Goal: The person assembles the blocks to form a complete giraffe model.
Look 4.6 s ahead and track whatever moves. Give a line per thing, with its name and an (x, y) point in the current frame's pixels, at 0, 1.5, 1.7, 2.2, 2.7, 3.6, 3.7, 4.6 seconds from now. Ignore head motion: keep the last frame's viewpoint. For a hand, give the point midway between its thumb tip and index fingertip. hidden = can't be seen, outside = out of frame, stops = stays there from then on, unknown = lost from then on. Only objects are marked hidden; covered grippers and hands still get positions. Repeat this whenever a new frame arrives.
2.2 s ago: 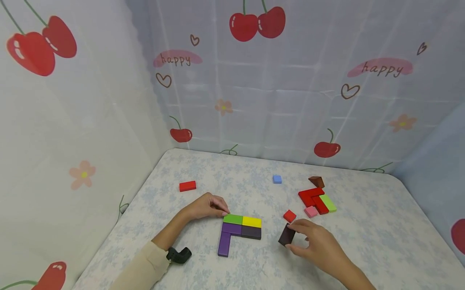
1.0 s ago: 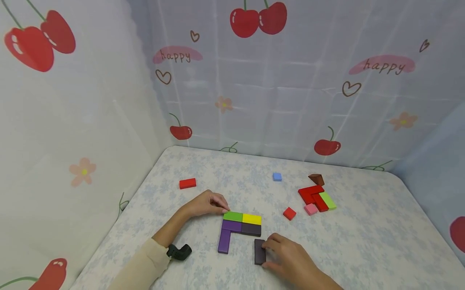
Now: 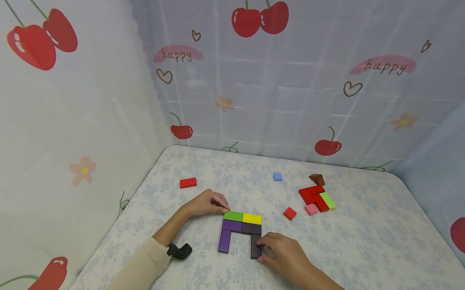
small red square block: (290, 213) (290, 213) (290, 213) (290, 214) (290, 213) (273, 219) (269, 223) (233, 266)
right hand: (259, 254) (293, 207) (296, 207) (292, 214) (291, 216) (274, 221) (269, 225) (233, 269)

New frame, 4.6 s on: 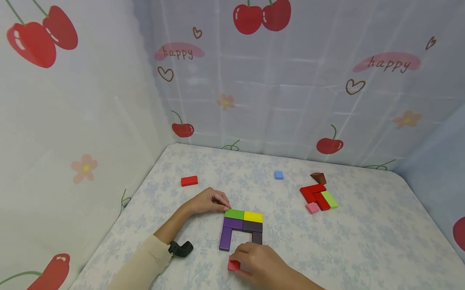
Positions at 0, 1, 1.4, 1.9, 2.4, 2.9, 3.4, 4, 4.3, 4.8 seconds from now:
small red square block: (234, 264) (227, 265) (223, 259) stops
right hand: (234, 267) (229, 270) (226, 265) (226, 260) (227, 256) (256, 225) (297, 203) (318, 209) (316, 212) (316, 213)

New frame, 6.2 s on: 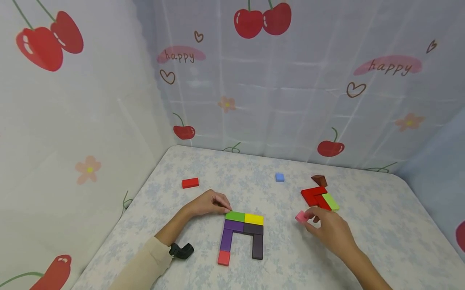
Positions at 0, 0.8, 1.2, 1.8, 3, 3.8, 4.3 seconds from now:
small pink square block: (302, 217) (265, 257) (260, 274) (260, 271) (258, 264) stops
right hand: (305, 224) (268, 263) (262, 279) (263, 280) (260, 272) (260, 272) (270, 245)

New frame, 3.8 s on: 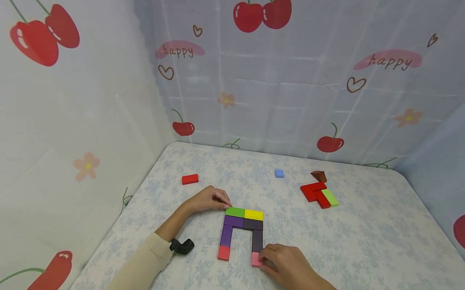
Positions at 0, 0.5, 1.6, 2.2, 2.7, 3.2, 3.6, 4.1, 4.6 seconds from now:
light green rectangular block: (330, 197) (330, 197) (330, 197) (329, 197) (329, 197) (334, 203) (334, 195) (308, 194) (285, 209)
right hand: (260, 267) (270, 241) (333, 189) (331, 197) (329, 199) (332, 206) (333, 195) (309, 197) (285, 214)

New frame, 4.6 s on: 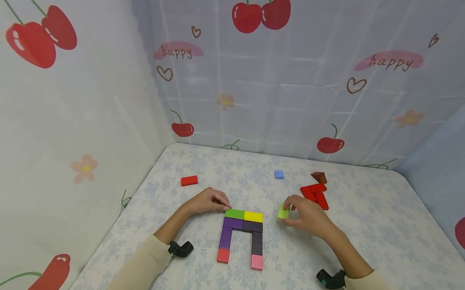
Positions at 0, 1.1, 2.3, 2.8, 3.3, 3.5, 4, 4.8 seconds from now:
light green rectangular block: (284, 211) (273, 221) (269, 223) stops
right hand: (285, 216) (276, 225) (272, 227) (272, 227) (288, 211) (302, 203) (322, 200) (322, 205)

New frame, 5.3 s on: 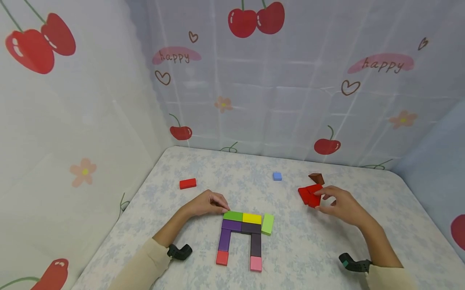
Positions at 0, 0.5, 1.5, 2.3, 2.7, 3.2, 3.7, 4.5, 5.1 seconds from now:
red rectangular block: (315, 201) (304, 202) (279, 199) (275, 201) (271, 205) stops
right hand: (318, 202) (306, 203) (281, 201) (278, 204) (275, 207) (275, 209) (275, 210) (286, 198) (309, 192)

